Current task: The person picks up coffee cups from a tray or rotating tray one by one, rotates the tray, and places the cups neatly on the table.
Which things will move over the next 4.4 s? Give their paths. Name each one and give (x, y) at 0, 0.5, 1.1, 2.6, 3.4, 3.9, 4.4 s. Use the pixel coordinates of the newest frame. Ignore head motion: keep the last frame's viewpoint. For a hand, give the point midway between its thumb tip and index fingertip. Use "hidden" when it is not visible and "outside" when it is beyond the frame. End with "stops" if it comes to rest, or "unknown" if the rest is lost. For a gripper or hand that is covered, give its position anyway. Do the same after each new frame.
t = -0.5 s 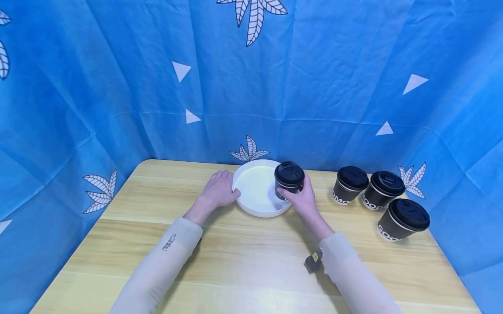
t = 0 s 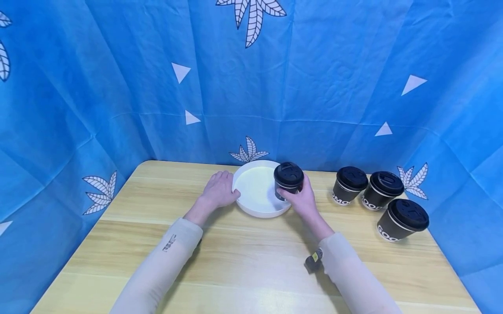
black paper coffee cup with lid: (288, 181) (287, 181) (287, 178) (300, 180) (308, 185) (312, 186) (318, 189)
right hand: (285, 181) (285, 181) (284, 179) (297, 180) (305, 185) (308, 186) (315, 187)

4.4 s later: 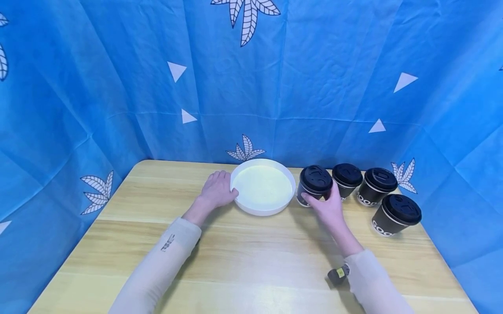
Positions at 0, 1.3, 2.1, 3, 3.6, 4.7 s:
black paper coffee cup with lid: (314, 186) (328, 194) (340, 200) (352, 205) stops
right hand: (310, 184) (325, 193) (338, 199) (351, 203) (356, 206) (360, 215)

